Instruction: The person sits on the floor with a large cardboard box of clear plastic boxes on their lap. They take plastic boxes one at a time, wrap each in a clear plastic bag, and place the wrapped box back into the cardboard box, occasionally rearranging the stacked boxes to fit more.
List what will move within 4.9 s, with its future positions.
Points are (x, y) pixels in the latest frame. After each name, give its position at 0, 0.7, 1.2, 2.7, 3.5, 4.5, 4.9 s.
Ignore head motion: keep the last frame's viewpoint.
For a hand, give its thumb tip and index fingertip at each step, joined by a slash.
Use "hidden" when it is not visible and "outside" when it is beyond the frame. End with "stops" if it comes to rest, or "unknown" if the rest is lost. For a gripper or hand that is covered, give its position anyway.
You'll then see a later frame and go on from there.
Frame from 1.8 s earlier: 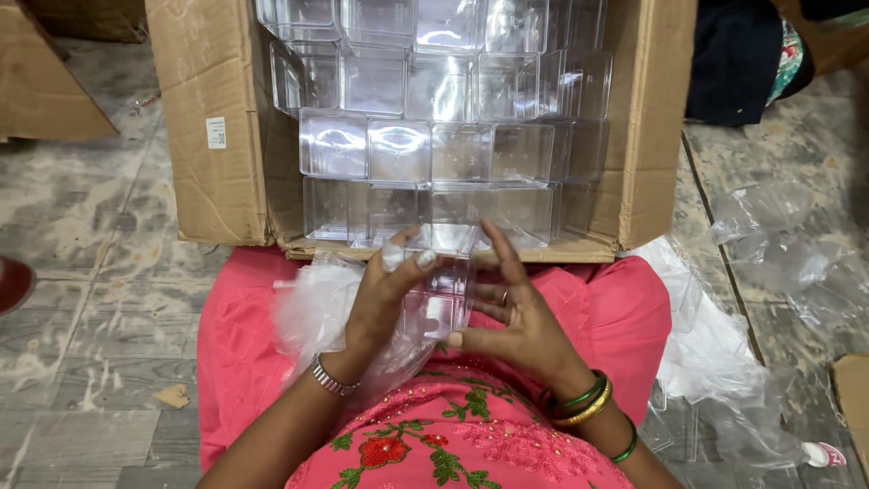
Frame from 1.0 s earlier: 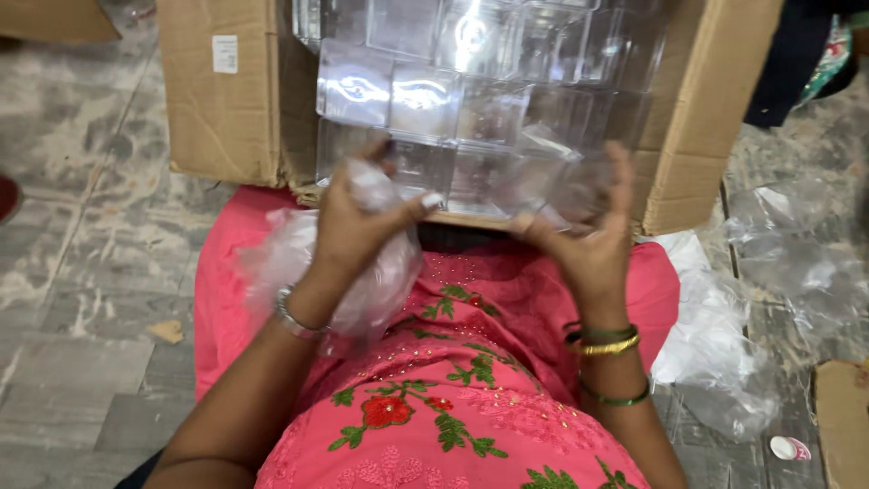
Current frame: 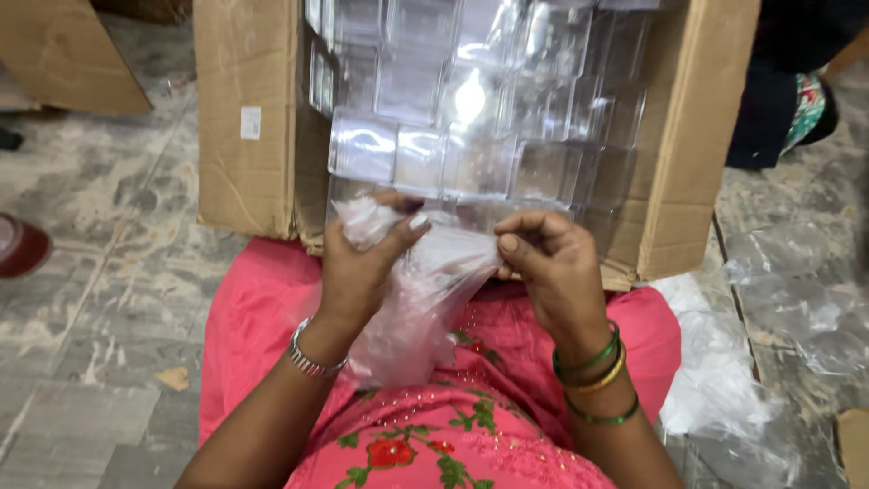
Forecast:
bunch of clear plastic bags: (401, 299) (419, 337) (348, 241) (401, 316) (423, 338) (398, 342) (363, 314)
clear plastic bag: (455, 258) (478, 279) (479, 99) (759, 313) (733, 349) stops
clear plastic box: hidden hidden (484, 155) (746, 331) (734, 358) stops
clear plastic bag: hidden hidden hidden hidden hidden (499, 301) (473, 273)
left hand: (420, 223)/(412, 198) (446, 249)/(454, 267) (445, 120)/(435, 113) (477, 255)/(477, 215) (515, 283)/(528, 255) (441, 258)/(443, 263) (432, 222)/(424, 204)
right hand: (498, 235)/(497, 224) (529, 232)/(506, 239) (530, 136)/(535, 108) (790, 348)/(777, 330) (579, 289)/(567, 251) (579, 268)/(590, 261) (509, 222)/(501, 195)

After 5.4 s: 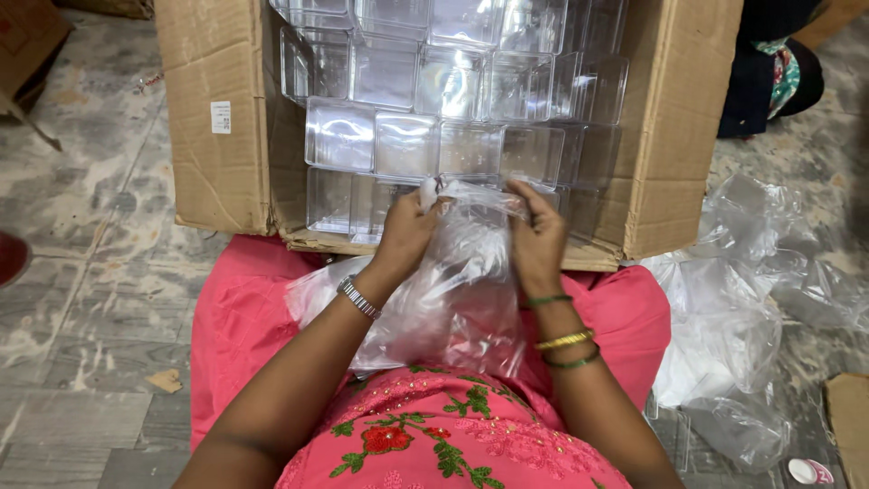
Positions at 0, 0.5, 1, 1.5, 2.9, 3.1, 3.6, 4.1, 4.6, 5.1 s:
bunch of clear plastic bags: (380, 312) (375, 305) (395, 318) (385, 323) (391, 326) (384, 328) (354, 314) (339, 339) (352, 311) (350, 351)
clear plastic bag: (468, 272) (460, 269) (406, 284) (417, 303) (415, 296) (394, 286) (363, 276) (417, 321) (373, 163) (433, 239)
clear plastic box: hidden (482, 206) (467, 212) (465, 222) (491, 232) (461, 222) (403, 208) (393, 203) (393, 211) (444, 252)
left hand: (445, 203)/(450, 192) (452, 194)/(437, 193) (433, 225)/(447, 219) (399, 219)/(446, 228) (416, 245)/(442, 234) (400, 228)/(416, 210) (364, 208)/(364, 181) (377, 229)/(372, 229) (344, 174)/(351, 167) (387, 233)/(380, 240)
right hand: (508, 201)/(509, 177) (505, 195)/(530, 160) (457, 243)/(509, 155) (464, 278)/(496, 186) (528, 235)/(529, 212) (473, 220)/(476, 199) (408, 198)/(410, 165) (442, 259)/(437, 270) (439, 172)/(431, 155) (468, 213)/(443, 198)

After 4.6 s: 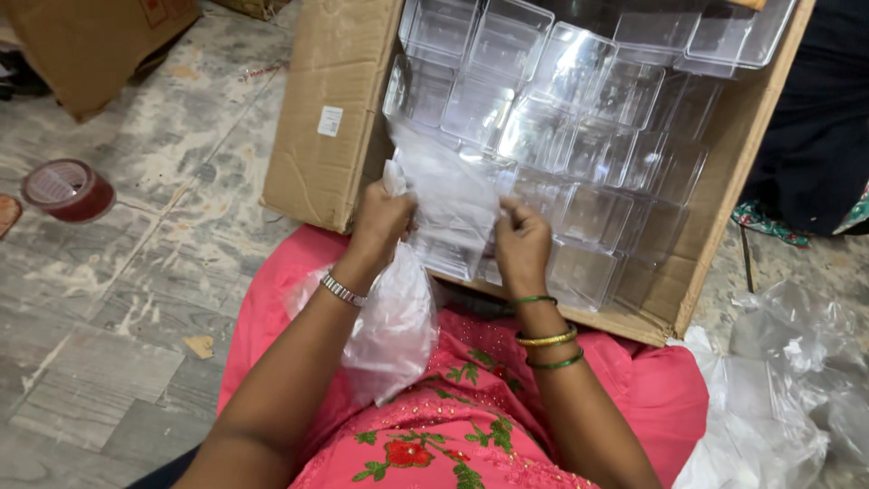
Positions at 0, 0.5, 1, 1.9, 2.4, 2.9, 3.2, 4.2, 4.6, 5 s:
bunch of clear plastic bags: (387, 323) (388, 363) (386, 359) (405, 350) (408, 334) (436, 340) (414, 321) (391, 341) (385, 304) (386, 322)
clear plastic bag: (445, 190) (493, 273) (511, 329) (775, 380) (765, 393) (753, 387) stops
clear plastic box: (448, 238) (496, 288) (512, 339) (769, 398) (757, 406) (750, 398) stops
clear plastic bag: hidden hidden hidden hidden hidden hidden hidden (458, 266) (444, 236) (451, 242)
left hand: (413, 194)/(420, 189) (449, 258)/(440, 263) (479, 263)/(483, 258) (488, 273)/(478, 248) (468, 240)/(462, 229) (517, 278)/(510, 257) (442, 227)/(441, 207) (416, 244)/(425, 257) (412, 178)/(434, 182) (430, 205)/(435, 213)
right hand: (500, 211)/(496, 194) (522, 257)/(500, 237) (548, 300)/(510, 278) (819, 429)/(807, 377) (715, 391)/(771, 426) (552, 319)/(553, 299) (527, 260)/(522, 249) (561, 232)/(552, 233) (488, 220)/(476, 212) (504, 222)/(497, 196)

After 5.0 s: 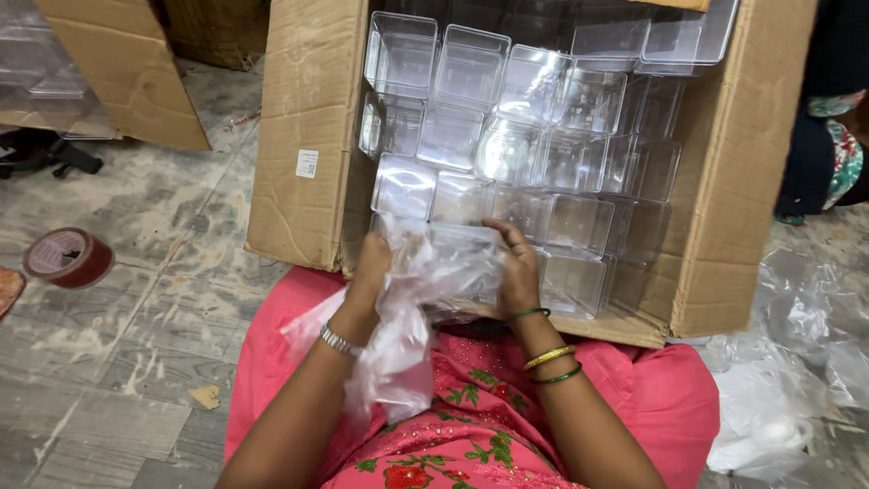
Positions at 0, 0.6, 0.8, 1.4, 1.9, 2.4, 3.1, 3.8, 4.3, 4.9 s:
bunch of clear plastic bags: (387, 350) (379, 376) (393, 369) (354, 324) (344, 202) (342, 197) (318, 298) (461, 366) (473, 375) (464, 383)
clear plastic bag: (441, 265) (509, 398) (718, 359) (818, 364) (767, 394) stops
clear plastic box: (459, 269) (511, 387) (712, 367) (814, 377) hidden hidden hidden hidden hidden hidden
clear plastic box: (402, 54) (402, 54) (402, 54) (402, 54) (404, 51) (404, 51) (426, 208) hidden hidden hidden
clear plastic box: (470, 65) (470, 65) (470, 65) (470, 65) (470, 65) (472, 65) (492, 232) hidden hidden hidden
clear plastic box: (534, 84) (534, 84) (534, 84) (534, 84) (538, 85) (539, 81) (564, 257) (559, 280) stops
left hand: (418, 229)/(424, 237) (485, 298)/(478, 310) (456, 271)/(449, 278) (387, 210)/(379, 198) (393, 99)/(410, 53) (403, 83)/(424, 53) (415, 252)/(437, 233) (478, 250)/(497, 213) (512, 293)/(504, 258) (498, 271)/(507, 287)
right hand: (492, 238)/(482, 213) (563, 345)/(526, 329) (769, 365)/(751, 337) (799, 365)/outside (478, 135)/(506, 69) (500, 97)/(501, 69) (521, 293)/(513, 267) (510, 312)/(516, 305) (528, 303)/(540, 293) (587, 290)/(572, 294)

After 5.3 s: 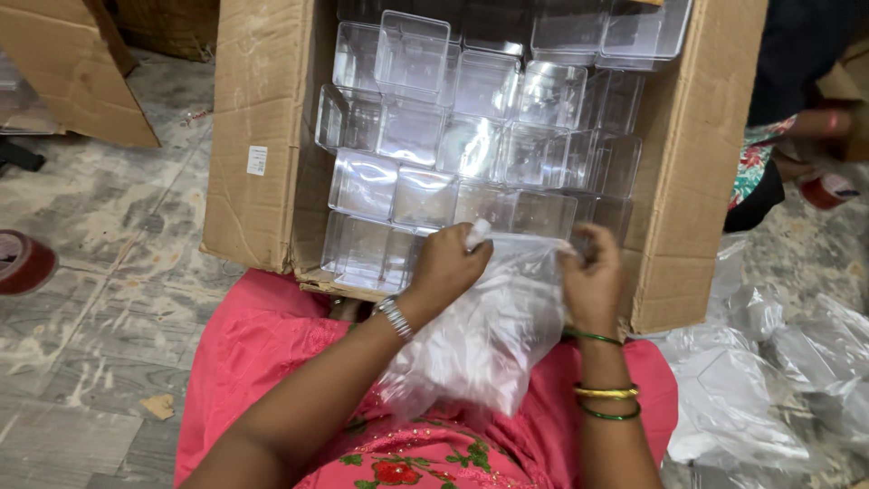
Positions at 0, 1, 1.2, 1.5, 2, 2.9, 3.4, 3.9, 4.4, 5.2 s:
bunch of clear plastic bags: (441, 353) (433, 382) (412, 376) (441, 374) (425, 351) (373, 365) (402, 366) (385, 327) (404, 343) (363, 349)
clear plastic box: (516, 272) (558, 362) (533, 429) (734, 369) (738, 414) (737, 375) stops
clear plastic bag: (502, 312) (560, 361) (530, 421) (736, 361) (736, 398) (736, 373) stops
clear plastic bag: hidden hidden hidden hidden hidden (413, 316) (411, 323) (399, 241) (429, 263) (478, 395)
clear plastic box: hidden hidden hidden hidden hidden hidden hidden (420, 267) (455, 283) (484, 405)
left hand: (487, 244)/(473, 247) (511, 289)/(507, 311) (520, 315)/(508, 317) (493, 298)/(481, 258) (422, 231)/(436, 220) (397, 273)/(389, 262) (415, 283)/(429, 299) (393, 247)/(388, 254) (414, 285)/(417, 268) (483, 320)/(471, 310)
right hand: (559, 254)/(573, 235) (575, 332)/(538, 312) (565, 371)/(525, 349) (791, 398)/(763, 352) (764, 438)/(804, 473) (468, 296)/(485, 296) (508, 273)/(495, 278) (458, 256)/(462, 229) (506, 282)/(500, 246) (556, 345)/(516, 326)

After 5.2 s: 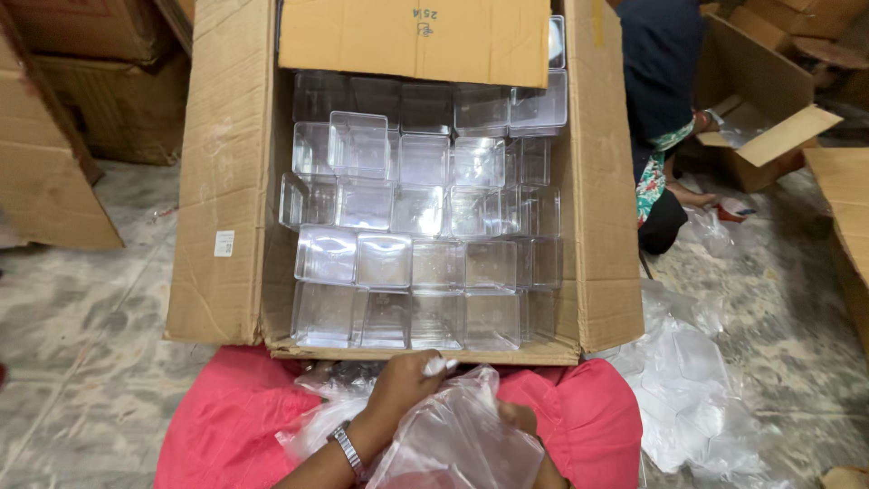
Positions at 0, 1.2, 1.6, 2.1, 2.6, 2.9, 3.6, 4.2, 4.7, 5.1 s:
bunch of clear plastic bags: (339, 414) (341, 395) (370, 375) (379, 394) (388, 400) (390, 412) (395, 426) (391, 411) (393, 400) (391, 420)
clear plastic bag: (455, 437) (679, 376) stops
clear plastic box: (462, 446) (679, 382) stops
clear plastic bag: hidden hidden hidden hidden hidden (408, 375) (413, 368) (419, 351) (431, 346) (473, 373)
clear plastic box: hidden hidden hidden hidden hidden hidden (435, 315) (435, 315) (435, 319) (467, 366)
left hand: (453, 365)/(442, 358) (407, 301)/(392, 274) (353, 287)/(396, 274) (350, 288)/(405, 272) (391, 307)/(405, 290) (412, 332)/(403, 309) (379, 310)/(393, 334) (397, 297)/(390, 302) (403, 290)/(403, 305) (424, 315)/(430, 323)
right hand: (522, 376)/(484, 365) (585, 337)/(590, 325) (390, 372)/(394, 332) (408, 361)/(430, 342) (436, 337)/(458, 313) (401, 373)/(430, 324) (458, 342)/(450, 335) (468, 297)/(478, 291) (469, 292)/(463, 283) (464, 351)/(439, 340)

